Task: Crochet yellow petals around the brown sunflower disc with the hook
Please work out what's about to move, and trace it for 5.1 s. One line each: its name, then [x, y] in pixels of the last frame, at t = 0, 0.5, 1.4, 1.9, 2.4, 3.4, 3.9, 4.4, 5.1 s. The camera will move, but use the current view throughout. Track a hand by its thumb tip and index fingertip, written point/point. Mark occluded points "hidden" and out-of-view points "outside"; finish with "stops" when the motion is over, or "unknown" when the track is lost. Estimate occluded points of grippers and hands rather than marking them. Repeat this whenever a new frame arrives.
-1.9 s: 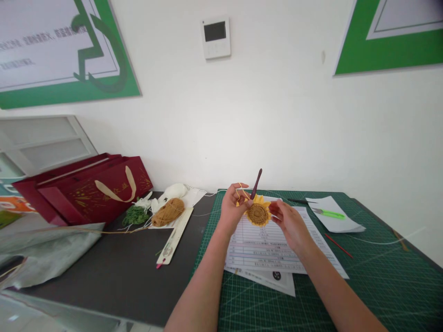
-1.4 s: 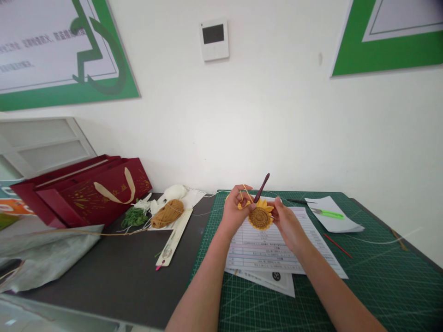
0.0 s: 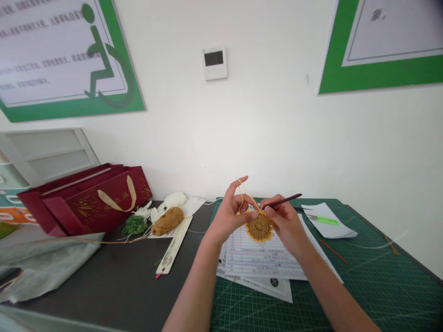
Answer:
crocheted sunflower with brown disc and yellow petals: [260, 227] [263, 189] [252, 200] [259, 203] [259, 204] [252, 196] [253, 202] [247, 182] [249, 176]
crochet hook with dark purple handle: [281, 202] [295, 156] [283, 163] [290, 156] [294, 155] [325, 182] [293, 202] [298, 192] [299, 195]
left hand: [263, 213]/[248, 176] [259, 166]/[209, 129] [247, 171]/[194, 134] [252, 173]/[201, 131] [250, 173]/[203, 130] [250, 170]/[204, 132] [253, 171]/[206, 134] [247, 164]/[202, 113] [253, 161]/[228, 103]
right hand: [265, 204]/[262, 202] [266, 161]/[273, 164] [261, 166]/[268, 169] [275, 163]/[277, 163] [285, 161]/[285, 161] [285, 182]/[283, 168] [267, 187]/[261, 184] [261, 183]/[257, 178] [268, 183]/[259, 179]

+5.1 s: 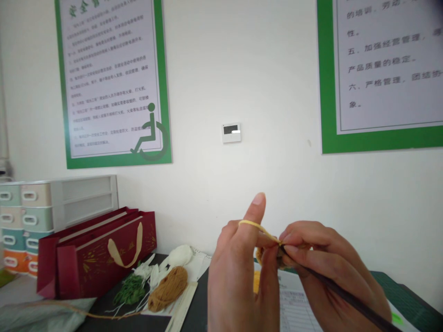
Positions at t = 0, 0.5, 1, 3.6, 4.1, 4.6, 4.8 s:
crocheted sunflower with brown disc and yellow petals: [277, 258] [293, 277] [287, 264] [301, 269] [301, 273] [318, 281] [315, 284]
crochet hook with dark purple handle: [332, 288] [332, 291] [303, 277] [349, 261] [344, 252] [379, 264] [397, 270]
left hand: [278, 239]/[258, 199] [283, 243]/[233, 200] [281, 241]/[225, 197] unknown
right hand: [295, 262]/[287, 262] [300, 260]/[299, 263] [290, 260]/[293, 273] [341, 262]/[333, 261] [321, 253]/[318, 250] unknown

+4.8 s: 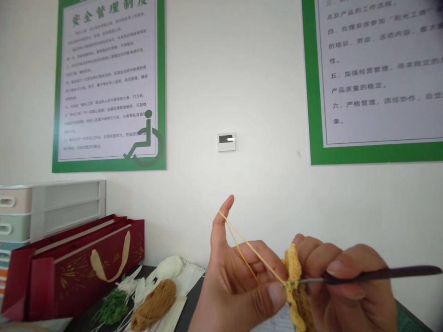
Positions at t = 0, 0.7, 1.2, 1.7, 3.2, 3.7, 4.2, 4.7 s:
crocheted sunflower with brown disc and yellow petals: [296, 292] [287, 312] [292, 301] [299, 305] [315, 262] [303, 273] [316, 264] [324, 275]
crochet hook with dark purple handle: [363, 277] [326, 259] [315, 265] [306, 253] [319, 237] [308, 239] [313, 229] [310, 234]
ball of yellow yarn: [242, 304] [242, 304] [242, 304] [242, 304] outside [253, 326] [254, 305] [249, 307]
left hand: [292, 290]/[228, 201] [283, 290]/[243, 205] [289, 276]/[209, 198] [256, 264]/[214, 193] [229, 258]/[216, 209] [203, 215]/[229, 210] [231, 221]/[226, 215] [217, 221]/[216, 244]
right hand: [343, 280]/[336, 280] [327, 252]/[318, 269] [297, 267]/[291, 269] [303, 258]/[297, 261] [307, 228]/[311, 236] [303, 244]/[303, 240] [313, 230]/[308, 232] [309, 234]/[306, 238]

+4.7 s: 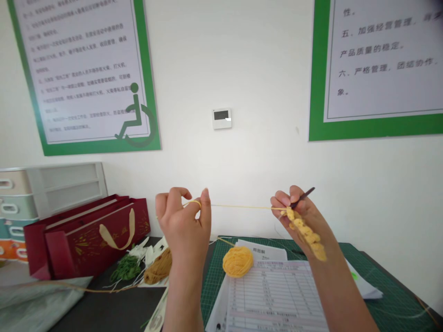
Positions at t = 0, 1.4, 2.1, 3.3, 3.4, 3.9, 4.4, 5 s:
crocheted sunflower with brown disc and yellow petals: [307, 234] [294, 226] [284, 241] [279, 277] [276, 273] [276, 252] [277, 265] [266, 256]
crochet hook with dark purple handle: [298, 201] [309, 197] [304, 205] [316, 236] [318, 234] [323, 223] [319, 225] [292, 222]
left hand: [209, 193]/[208, 213] [186, 219]/[184, 217] [245, 232]/[243, 192] [253, 229]/[262, 199] [269, 246]/[261, 194] [282, 249]/[250, 180] [255, 216]/[250, 186] [260, 241]/[250, 193]
right hand: [296, 201]/[293, 205] [292, 199]/[293, 200] [285, 212]/[285, 212] [286, 253]/[281, 250] [287, 249]/[281, 247] [285, 228]/[286, 226] [279, 230]/[284, 227] [267, 232]/[270, 230]

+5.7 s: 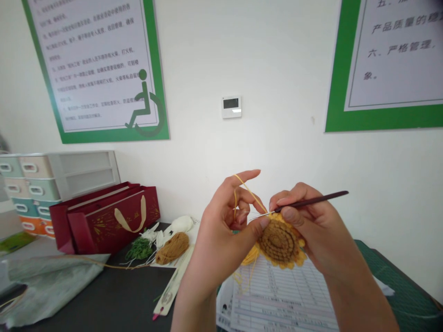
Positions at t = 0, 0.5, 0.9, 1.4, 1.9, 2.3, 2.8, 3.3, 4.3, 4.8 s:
crocheted sunflower with brown disc and yellow petals: [280, 242] [279, 246] [283, 252] [277, 268] [275, 246] [278, 257] [274, 258] [273, 261] [275, 221] [286, 247]
crochet hook with dark purple handle: [305, 203] [300, 205] [301, 209] [286, 215] [334, 230] [336, 227] [311, 201] [329, 199] [312, 252] [331, 192]
left hand: [271, 220]/[258, 174] [271, 220]/[254, 175] [278, 222]/[239, 163] [279, 228]/[230, 159] [275, 209]/[216, 158] [284, 222]/[241, 174] [272, 225]/[229, 170] [269, 230]/[234, 174] [281, 201]/[236, 171] [285, 209]/[240, 162]
right hand: [281, 210]/[284, 208] [279, 209]/[283, 207] [284, 208]/[285, 213] [286, 208]/[281, 224] [281, 216]/[282, 221] [287, 222]/[288, 222] [303, 204]/[298, 205] [310, 206]/[304, 208] [284, 223]/[288, 229] [323, 190]/[313, 206]

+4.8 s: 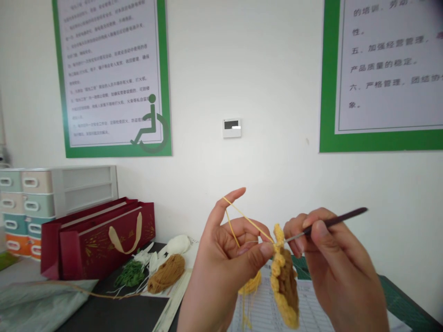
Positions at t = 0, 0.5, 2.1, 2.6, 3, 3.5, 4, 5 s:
crocheted sunflower with brown disc and yellow petals: [284, 279] [277, 276] [277, 273] [283, 287] [278, 285] [277, 273] [275, 248] [279, 279]
crochet hook with dark purple handle: [322, 226] [323, 276] [301, 277] [338, 240] [342, 238] [317, 260] [293, 281] [304, 279]
left hand: [282, 242]/[241, 190] [285, 239]/[243, 190] [285, 259]/[264, 204] [290, 254]/[259, 203] [286, 253]/[259, 207] [281, 246]/[254, 205] [277, 235]/[249, 199] [293, 266]/[275, 214]
right hand: [315, 223]/[307, 238] [289, 255]/[295, 253] [291, 267]/[302, 276] [323, 246]/[315, 245] [328, 244]/[320, 244] [293, 270]/[289, 285] [282, 256]/[285, 264] [289, 254]/[291, 269]

